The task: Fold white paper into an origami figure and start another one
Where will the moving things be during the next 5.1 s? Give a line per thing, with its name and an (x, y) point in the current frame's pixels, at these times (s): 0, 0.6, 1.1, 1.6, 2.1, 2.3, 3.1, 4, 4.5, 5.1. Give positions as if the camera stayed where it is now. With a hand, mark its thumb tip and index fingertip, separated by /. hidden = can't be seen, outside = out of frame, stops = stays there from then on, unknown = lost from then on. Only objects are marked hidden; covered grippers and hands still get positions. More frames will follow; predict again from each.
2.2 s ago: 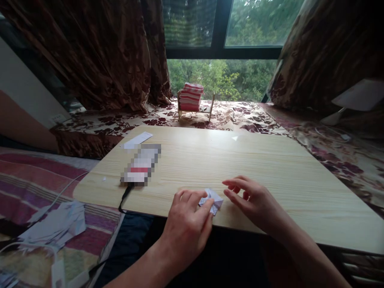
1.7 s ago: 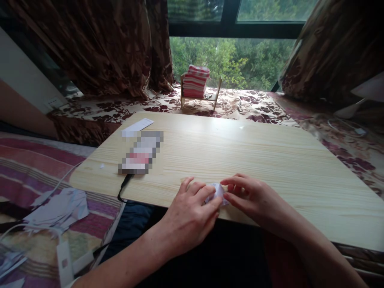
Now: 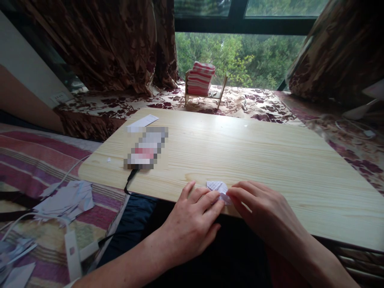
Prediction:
folded white origami paper: (218, 191) (218, 190) (219, 190) (219, 189) (218, 190) (219, 190) (219, 189) (227, 201) stops
left hand: (218, 223)/(227, 203) (217, 222)/(228, 201) (217, 221)/(229, 202) (218, 222)/(227, 203) (219, 223)/(227, 204) (220, 222)/(229, 201) (222, 219)/(230, 206) (229, 213)/(231, 195) (224, 191)/(219, 192) (219, 189)/(218, 191)
right hand: (233, 195)/(229, 202) (235, 199)/(226, 203) (237, 200)/(229, 204) (233, 196)/(229, 202) (234, 200)/(230, 203) (232, 200)/(229, 203) (251, 206)/(229, 198) (251, 204)/(233, 201) (250, 202)/(232, 200) (243, 198)/(236, 191)

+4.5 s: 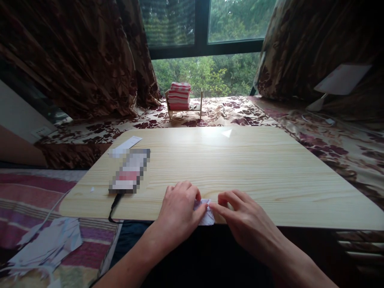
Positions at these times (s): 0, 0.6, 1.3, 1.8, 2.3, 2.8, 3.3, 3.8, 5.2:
folded white origami paper: (206, 213) (206, 213) (206, 215) (203, 211) (202, 202) (206, 213) (205, 208) (201, 203) (202, 213)
left hand: (204, 202)/(200, 204) (198, 201)/(198, 203) (199, 203)/(199, 208) (198, 203)/(200, 205) (202, 195)/(206, 203) (203, 195)/(204, 210) (207, 198)/(206, 215) (204, 195)/(206, 211) (204, 203)/(204, 214)
right hand: (225, 208)/(211, 210) (220, 205)/(214, 200) (207, 202)/(203, 199) (206, 202)/(205, 203) (207, 196)/(207, 201) (205, 194)/(208, 206) (203, 192)/(205, 203) (206, 187)/(208, 203) (210, 202)/(207, 203)

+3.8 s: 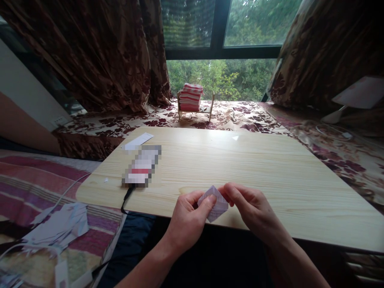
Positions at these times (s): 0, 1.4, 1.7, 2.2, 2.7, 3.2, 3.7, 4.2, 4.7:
folded white origami paper: (215, 203) (215, 213) (215, 214) (213, 211) (213, 211) (213, 206) stops
left hand: (219, 196)/(219, 211) (218, 203)/(217, 214) (218, 203)/(216, 214) (216, 206)/(213, 216) (216, 206)/(212, 215) (215, 203)/(212, 214) (215, 201)/(217, 211) (214, 201)/(213, 212) (217, 201)/(216, 213)
right hand: (221, 188)/(221, 205) (224, 204)/(221, 204) (223, 205)/(223, 208) (227, 206)/(221, 205) (224, 205)/(223, 210) (227, 201)/(227, 207) (230, 205)/(219, 201) stops

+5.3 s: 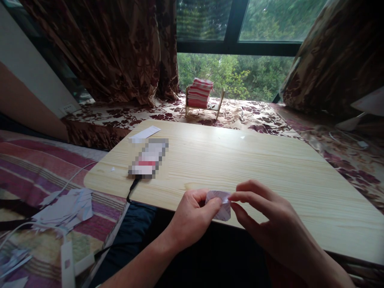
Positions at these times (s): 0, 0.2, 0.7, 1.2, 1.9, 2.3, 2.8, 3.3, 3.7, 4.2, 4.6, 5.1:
folded white origami paper: (220, 206) (221, 205) (221, 205) (221, 206) (220, 204) (218, 201) (217, 199) stops
left hand: (224, 199)/(224, 212) (223, 200)/(227, 212) (223, 202)/(220, 214) (224, 202)/(219, 213) (224, 206)/(223, 212) (223, 206)/(219, 213) (221, 204)/(218, 212) (220, 203)/(217, 210) (221, 201)/(220, 206) (221, 198)/(223, 205) (225, 194)/(222, 206) (225, 192)/(224, 202)
right hand: (236, 203)/(230, 202) (236, 205)/(234, 199) (235, 205)/(234, 207) (236, 202)/(232, 209) (238, 205)/(235, 209) (237, 203)/(232, 210) (237, 205)/(230, 212) (236, 202)/(227, 206) (233, 207)/(226, 208) (235, 210)/(226, 206) (235, 206)/(225, 203) (237, 194)/(231, 195)

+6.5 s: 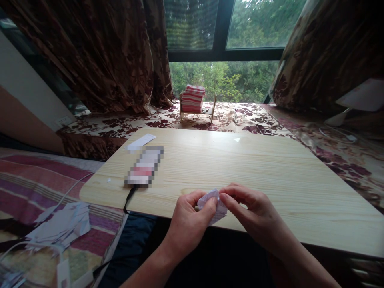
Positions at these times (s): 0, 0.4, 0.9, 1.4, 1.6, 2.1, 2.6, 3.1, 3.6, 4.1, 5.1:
folded white origami paper: (213, 206) (213, 205) (215, 202) (211, 203) (215, 207) (216, 212) (216, 213) (216, 212) (216, 210) (215, 216) (210, 204)
left hand: (216, 197)/(219, 209) (217, 198)/(219, 210) (219, 196)/(221, 201) (213, 193)/(212, 204) (216, 197)/(214, 208) (217, 201)/(212, 215) (217, 204)/(219, 217) (219, 208)/(220, 220) (218, 206)/(214, 220) (215, 209)/(208, 224) (213, 194)/(215, 200)
right hand: (220, 196)/(213, 199) (221, 196)/(216, 203) (222, 191)/(221, 202) (233, 197)/(228, 189) (235, 201)/(224, 196) (235, 204)/(224, 207) (227, 202)/(222, 206) (225, 201)/(223, 204) (225, 202)/(224, 204) (220, 205)/(225, 218) (219, 199)/(220, 210)

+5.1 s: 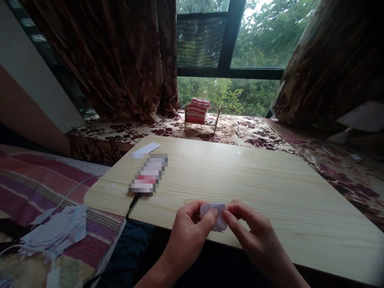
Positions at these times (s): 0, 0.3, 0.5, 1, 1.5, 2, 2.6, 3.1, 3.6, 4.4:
folded white origami paper: (215, 217) (219, 221) (218, 225) (217, 219) (217, 217) (218, 219) (219, 208) (221, 213) (223, 207) (220, 214)
left hand: (218, 208)/(220, 213) (223, 213)/(221, 224) (221, 215)/(218, 229) (222, 218)/(223, 231) (223, 215)/(223, 229) (223, 215)/(225, 227) (224, 204)/(224, 211) (222, 204)/(220, 205) (222, 202)/(220, 204) (219, 199)/(228, 208)
right hand: (224, 213)/(224, 225) (222, 208)/(222, 218) (220, 208)/(223, 221) (224, 203)/(226, 218) (230, 207)/(221, 205) (224, 207)/(225, 218) (225, 198)/(226, 210) (225, 205)/(224, 215) (229, 206)/(224, 216) (227, 215)/(226, 205)

